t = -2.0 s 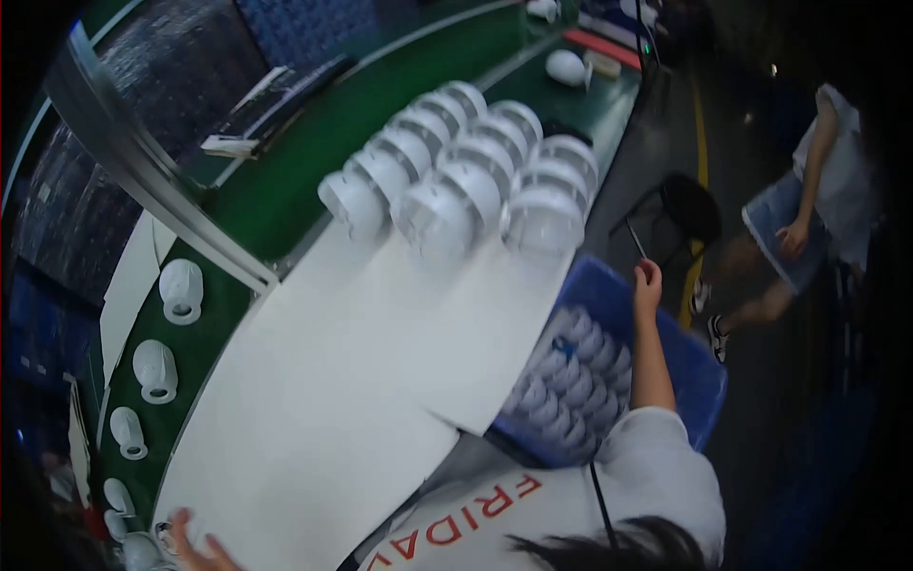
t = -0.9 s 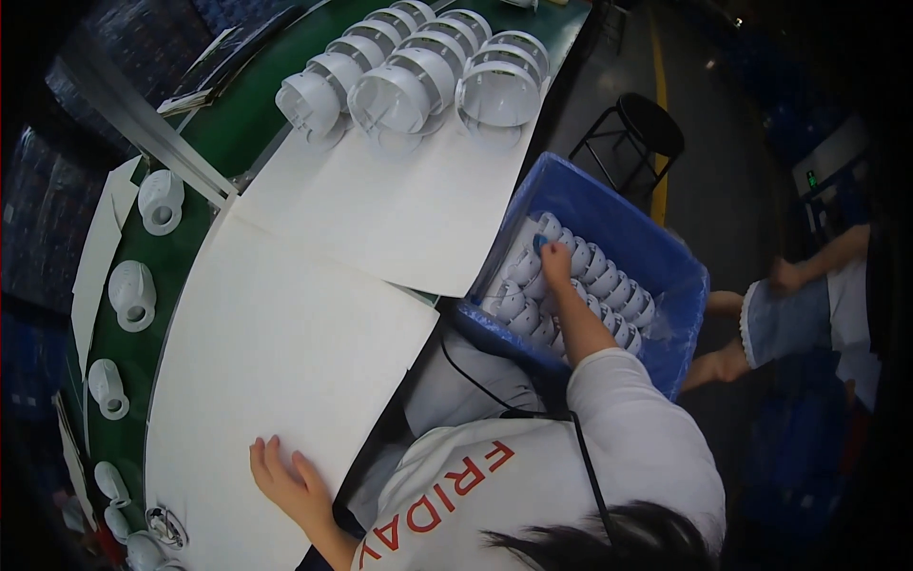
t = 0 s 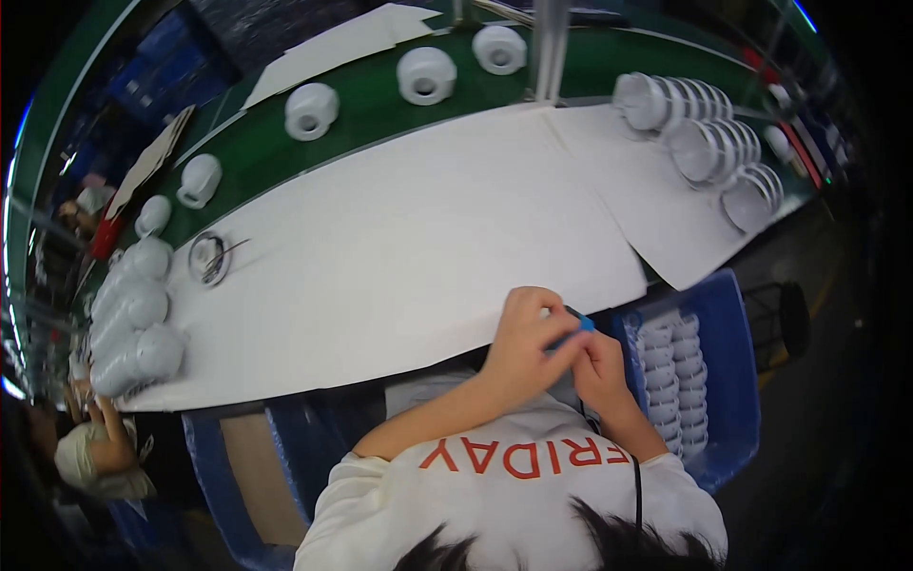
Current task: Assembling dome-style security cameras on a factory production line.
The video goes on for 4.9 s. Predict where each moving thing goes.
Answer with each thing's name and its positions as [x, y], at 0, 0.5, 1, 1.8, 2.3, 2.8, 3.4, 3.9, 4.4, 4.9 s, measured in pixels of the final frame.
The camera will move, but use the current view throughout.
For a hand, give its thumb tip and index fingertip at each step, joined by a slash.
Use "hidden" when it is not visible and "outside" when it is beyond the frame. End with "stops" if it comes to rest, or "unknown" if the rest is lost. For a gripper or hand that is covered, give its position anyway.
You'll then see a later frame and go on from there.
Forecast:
round white camera base with motor and wires: [210, 258] [210, 258] [210, 258] [210, 258] [210, 258] [213, 278] [358, 220] [430, 252] [428, 248] [437, 255]
white plastic dome cover: [638, 103] [638, 103] [638, 103] [638, 103] [638, 103] [638, 103] [637, 106] [631, 105] [590, 172] [594, 182]
left hand: [579, 333]/[575, 319] [579, 388]/[574, 380] [590, 374]/[582, 353] [575, 331]/[574, 275] [292, 221]/[291, 207] [179, 264]/[191, 266] [337, 186]/[351, 184] [394, 218]/[402, 215] [419, 199]/[430, 202] [404, 257]/[399, 231]
right hand: [565, 346]/[557, 331] [612, 288]/[607, 235] [553, 247]/[544, 234] [398, 316]/[390, 326] [694, 184]/[678, 182] [724, 165]/[724, 152] [650, 102]/[660, 85] [647, 111]/[653, 77] [623, 173]/[607, 129] [474, 302]/[463, 263]

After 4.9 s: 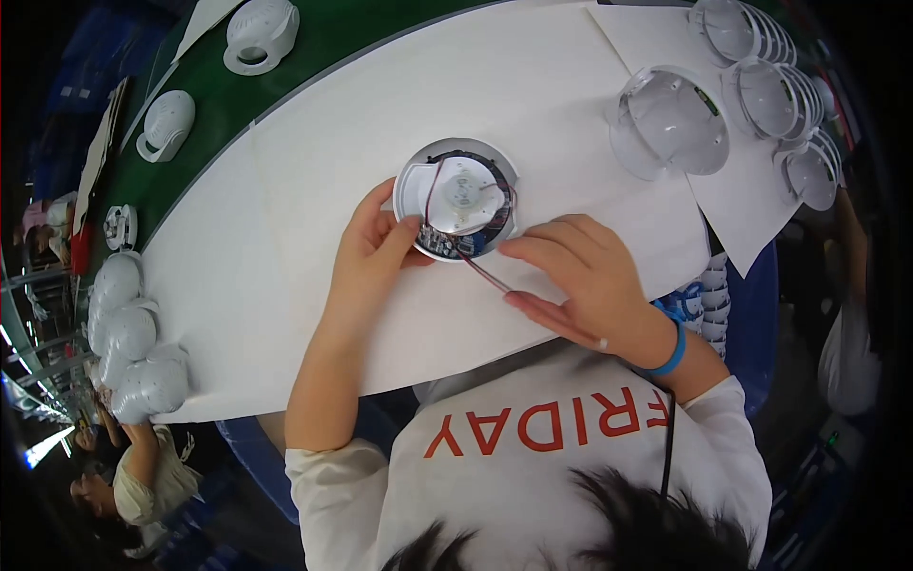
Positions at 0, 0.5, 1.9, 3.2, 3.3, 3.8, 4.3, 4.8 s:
round white camera base with motor and wires: [456, 200] [466, 209] [462, 210] [508, 208] [477, 213] [487, 211] [556, 241] [547, 237]
left hand: [417, 224]/[403, 180] [431, 240]/[425, 188] [445, 252]/[427, 186] [445, 247]/[423, 184] [450, 250]/[425, 183] [443, 246]/[430, 177] [479, 280]/[475, 203] [475, 271]/[457, 197]
right hand: [525, 294]/[514, 251] [514, 266]/[504, 252] [516, 266]/[502, 249] [585, 310]/[563, 280] [658, 276]/[639, 240] [666, 273]/[652, 240] [538, 312]/[587, 181] [522, 283]/[571, 172]

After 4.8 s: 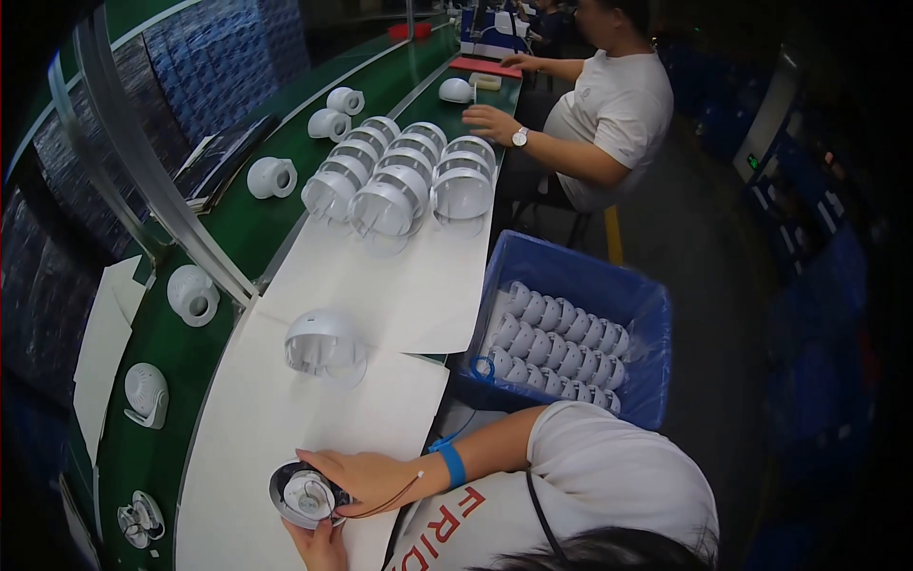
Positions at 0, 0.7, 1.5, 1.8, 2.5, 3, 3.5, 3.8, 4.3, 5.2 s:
round white camera base with motor and wires: [310, 495] [309, 492] [284, 468] [269, 500] stops
round white camera base with motor and wires: [141, 517] [141, 517] [141, 517] [141, 517] [141, 517] [141, 517] [141, 517] [128, 467] [185, 460] [214, 436]
round white camera base with motor and wires: hidden hidden [139, 528] [139, 528] [139, 528] [139, 528] [139, 528] [139, 528] [139, 528] [174, 505]
left hand: [327, 522]/[289, 493] [338, 518]/[301, 492] [282, 470]/[268, 456] [277, 497]/[257, 488] outside outside [159, 464]/[166, 461] [166, 422]/[174, 418] [201, 424]/[207, 422] [174, 488]/[176, 476]
right hand: [343, 513]/[301, 449] [341, 514]/[301, 447] [358, 457]/[321, 412] [346, 441]/[313, 399] [325, 445]/[291, 404] [320, 453]/[290, 416] [345, 479]/[304, 440] [356, 485]/[318, 450] [316, 355]/[291, 271] [247, 261]/[237, 233]

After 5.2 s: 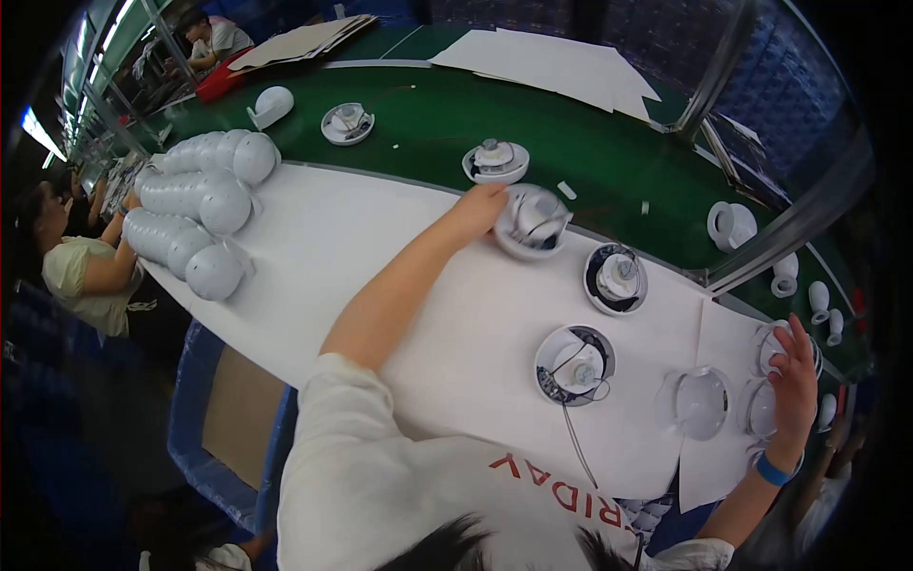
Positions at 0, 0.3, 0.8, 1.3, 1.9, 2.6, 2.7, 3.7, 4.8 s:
round white camera base with motor and wires: [575, 365] [575, 365] [575, 365] [575, 365] [575, 365] [575, 365] [575, 365] [575, 365] [546, 398]
round white camera base with motor and wires: [532, 223] [518, 299] stops
round white camera base with motor and wires: [495, 163] [495, 163] [543, 174] [493, 189] [431, 267] stops
round white camera base with motor and wires: [347, 123] [347, 123] [347, 123] [347, 123] [347, 123] [357, 182] [349, 196] [338, 310] [338, 310]
left hand: [504, 194]/[512, 193] [503, 255]/[512, 256] [520, 163]/[515, 172] [475, 172]/[478, 184] [382, 192]/[391, 190] [356, 181]/[364, 183] [353, 196]/[359, 197] [426, 399]/[431, 388] [522, 417]/[521, 382]
right hand: [791, 355]/[793, 318] [792, 389]/[795, 342] [749, 481]/[764, 443] [739, 472]/[750, 434] [733, 473]/[744, 444] [716, 437]/[716, 414] [712, 433]/[712, 408] [579, 427]/[612, 375] [564, 444]/[599, 404]

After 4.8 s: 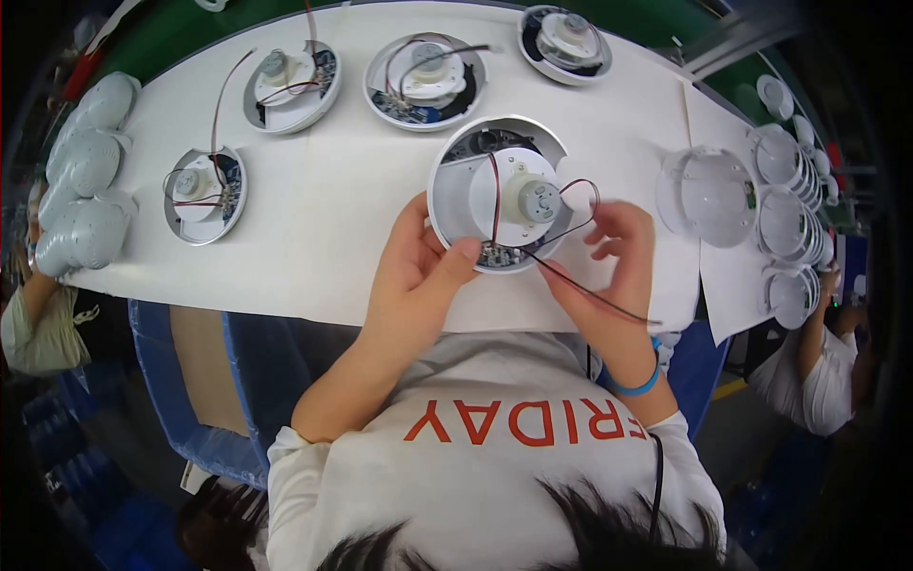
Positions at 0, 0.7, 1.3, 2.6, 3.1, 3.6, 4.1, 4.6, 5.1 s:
round white camera base with motor and wires: [499, 194] [492, 221] [507, 228] [508, 210] [553, 199] [597, 203] [632, 198] [619, 200] [641, 206]
white plastic dome cover: [708, 196] [708, 196] [708, 196] [708, 196] [708, 196] [708, 196] [713, 194] [666, 252] [625, 329]
left hand: [472, 238]/[460, 191] [468, 263]/[454, 210] [472, 267]/[462, 213] [481, 264]/[449, 192] [507, 222]/[502, 157] [497, 204]/[495, 132] [622, 257]/[651, 237] [611, 243]/[645, 224] [615, 250]/[642, 235]
right hand: [550, 272]/[586, 200] [529, 287]/[543, 276] [550, 300]/[538, 285] [530, 314]/[529, 280] [631, 293]/[624, 269] [699, 250]/[674, 236] [722, 230]/[754, 182] [682, 317]/[698, 209] [713, 304]/[620, 258]

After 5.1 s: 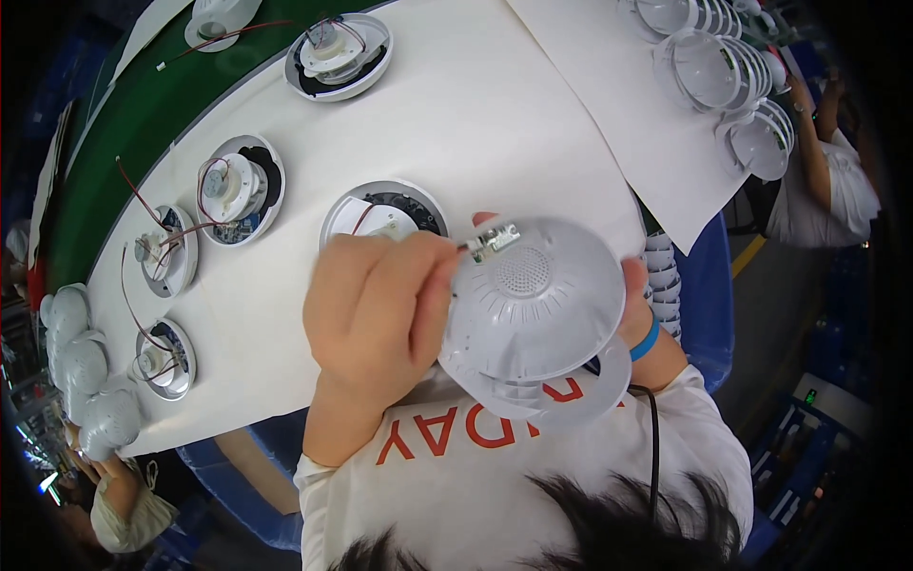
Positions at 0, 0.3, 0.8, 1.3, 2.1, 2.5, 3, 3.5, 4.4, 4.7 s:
round white camera base with motor and wires: [384, 237] [388, 234] [390, 239] [383, 241] [381, 245] [386, 251] [390, 243] [386, 245] [401, 256] [406, 264]
white plastic dome cover: [535, 311] [538, 314] [540, 312] [531, 306] [527, 298] [544, 311] [542, 308] [536, 311] [582, 268] [591, 270]
left hand: [446, 259]/[444, 240] [457, 280]/[458, 261] [474, 278]/[471, 257] [464, 280]/[468, 256] [451, 300]/[455, 266] [465, 300]/[470, 265] [460, 293]/[470, 255] [450, 309]/[465, 265] [341, 272]/[350, 212] [375, 318]/[360, 209]
right hand: [629, 236]/[499, 236] [625, 259]/[490, 238] [664, 360]/[491, 202] [610, 397]/[505, 204] [594, 402]/[504, 206] [619, 377]/[501, 210] [638, 394]/[495, 211] [630, 414]/[501, 209] [663, 281]/[568, 182] [681, 276]/[578, 192]

